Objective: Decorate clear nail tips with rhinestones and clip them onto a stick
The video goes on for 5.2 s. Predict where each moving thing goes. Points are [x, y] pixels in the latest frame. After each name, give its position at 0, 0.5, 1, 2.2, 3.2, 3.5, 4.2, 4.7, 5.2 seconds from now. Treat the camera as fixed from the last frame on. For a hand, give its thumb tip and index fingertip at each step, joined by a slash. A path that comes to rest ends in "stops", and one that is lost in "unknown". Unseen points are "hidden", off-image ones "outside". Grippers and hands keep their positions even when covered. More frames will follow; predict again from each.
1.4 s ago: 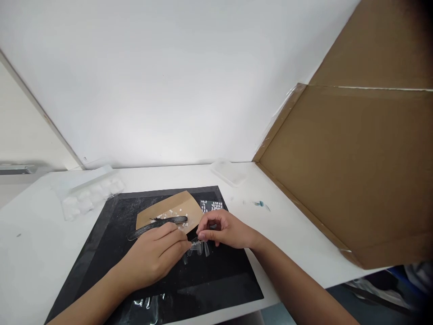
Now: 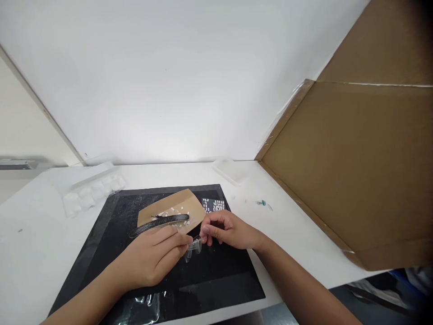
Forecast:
clear plastic nail tip strip: [194, 241] [191, 240] [190, 238] [187, 231] [186, 232] [187, 234] [192, 236] [193, 242] [131, 191]
left hand: [180, 249]/[185, 251] [181, 244]/[186, 246] [182, 240]/[189, 238] [173, 238]/[176, 238] [183, 233]/[182, 239] [182, 235]/[182, 240] [184, 236]/[184, 239] [187, 239]/[180, 251] [132, 192]/[132, 192]
right hand: [202, 228]/[202, 237] [204, 245]/[196, 236] [196, 244]/[190, 235] [199, 248]/[200, 240] [195, 244]/[189, 240] [196, 254]/[189, 238] [190, 246]/[188, 237] [195, 235]/[192, 238] [212, 204]/[207, 206]

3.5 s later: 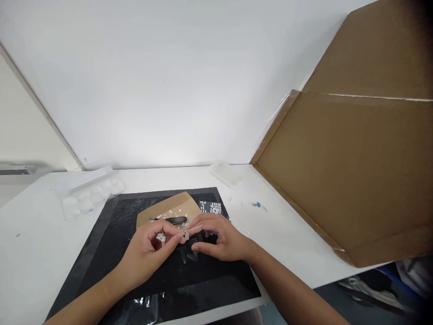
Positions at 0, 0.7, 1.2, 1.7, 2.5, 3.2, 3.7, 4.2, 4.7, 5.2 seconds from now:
clear plastic nail tip strip: [185, 234] [189, 236] [191, 242] [132, 193] [138, 202] stops
black nail file: [172, 220] [172, 220] [172, 220] [172, 220] [172, 220] [163, 219] [158, 220] [157, 213] [163, 219] [163, 220]
clear nail tip: hidden hidden hidden [205, 206] [201, 219] [204, 212] [204, 215] [202, 213] [206, 208] [195, 207]
left hand: [181, 235]/[181, 240] [182, 236]/[182, 239] [185, 239]/[178, 251] [132, 194]/[132, 194] [134, 194]/[139, 185] [158, 225]/[159, 222] [159, 224]/[157, 223] [153, 216]/[153, 216] [163, 219]/[164, 225] [170, 219]/[173, 225]
right hand: [194, 253]/[187, 237] [188, 245]/[186, 237] [193, 235]/[190, 237] [209, 205]/[204, 208] [211, 211]/[208, 210] [210, 211]/[205, 214] [211, 210]/[204, 203] [205, 215]/[204, 218] [207, 211]/[208, 213] [196, 212]/[195, 215]

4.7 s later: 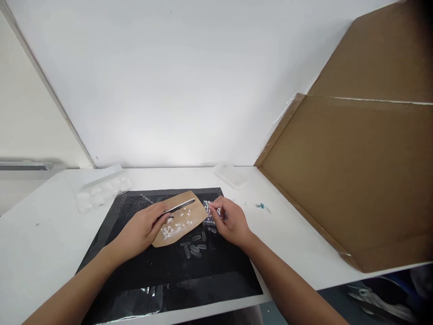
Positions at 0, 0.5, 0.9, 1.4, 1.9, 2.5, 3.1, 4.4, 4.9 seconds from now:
black nail file: [172, 210] [170, 211] [165, 205] [163, 204] [162, 209] [162, 209] [166, 204] stops
clear nail tip: [210, 206] [199, 204] [185, 200] [187, 205] [185, 209] [182, 212] [187, 206] [186, 204] [180, 214]
left hand: [169, 215]/[169, 221] [176, 214]/[178, 221] [174, 212]/[177, 221] [174, 218]/[175, 229] [178, 219]/[176, 236] [175, 220]/[173, 239] [177, 218]/[168, 240] stops
right hand: [211, 209]/[212, 210] [201, 209]/[200, 211] [186, 203]/[188, 207] [189, 206]/[192, 211] [188, 209]/[190, 215] [185, 212]/[188, 218] [188, 208]/[190, 215] [188, 208]/[191, 214] [185, 213]/[186, 219]

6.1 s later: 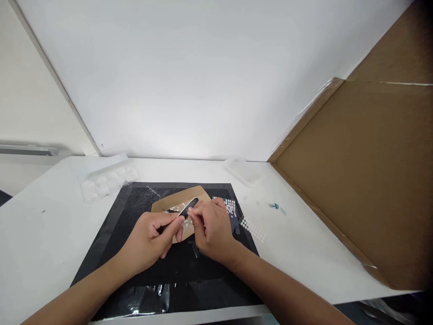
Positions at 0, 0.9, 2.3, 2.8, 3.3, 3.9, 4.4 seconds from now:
black nail file: [181, 216] [171, 198] [181, 215] stops
clear nail tip: [189, 211] [206, 201] [197, 206] [191, 210] [188, 211] [189, 212] [193, 206]
left hand: [185, 219]/[176, 242] [170, 203]/[175, 197] [187, 222]/[185, 224] [189, 223]/[190, 230] [189, 222]/[191, 226] [188, 224]/[187, 235] [187, 224]/[186, 235]
right hand: [194, 208]/[197, 216] [209, 201]/[209, 206] [199, 205]/[201, 211] [197, 209]/[196, 216] [193, 212]/[195, 222] [195, 211]/[197, 221] [196, 209]/[199, 219]

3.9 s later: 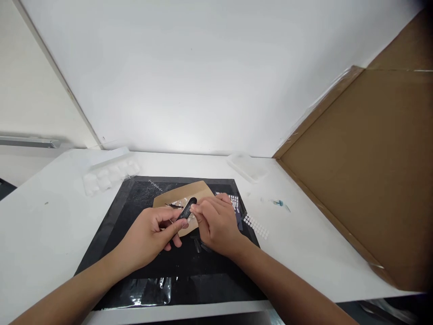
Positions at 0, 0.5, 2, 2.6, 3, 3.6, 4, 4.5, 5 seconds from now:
black nail file: [184, 214] [184, 213] [183, 214] [184, 213] [183, 212] [182, 213] [182, 213] [180, 211] [174, 206]
clear nail tip: [191, 208] [195, 202] [187, 213] [188, 209] [193, 200] [192, 204] [191, 209] [205, 200] [202, 202]
left hand: [190, 221]/[189, 231] [189, 220]/[187, 231] [187, 219]/[186, 230] [187, 218]/[184, 231] [186, 219]/[183, 232] [186, 218]/[183, 230] [187, 218]/[185, 229] [185, 216]/[187, 219] [181, 212]/[177, 199]
right hand: [197, 208]/[200, 218] [199, 205]/[201, 215] [194, 209]/[196, 217] [194, 208]/[197, 218] [196, 205]/[200, 215] [196, 207]/[199, 216] [196, 206]/[199, 216] [208, 202]/[208, 207] [205, 203]/[205, 208]

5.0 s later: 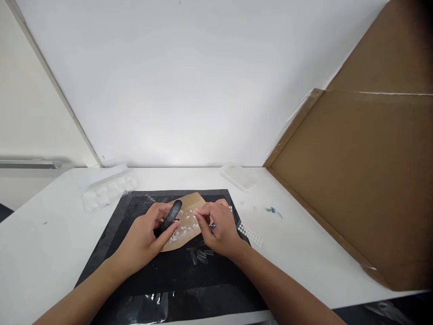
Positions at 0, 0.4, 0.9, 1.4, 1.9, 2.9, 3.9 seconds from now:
black nail file: [170, 218] [168, 214] [162, 210] [162, 209] [178, 223] stops
left hand: [176, 223]/[173, 211] [170, 218]/[176, 220] [168, 211]/[166, 225] [168, 212]/[165, 226] [182, 226]/[181, 244] [181, 224]/[176, 248] [179, 222]/[173, 247]

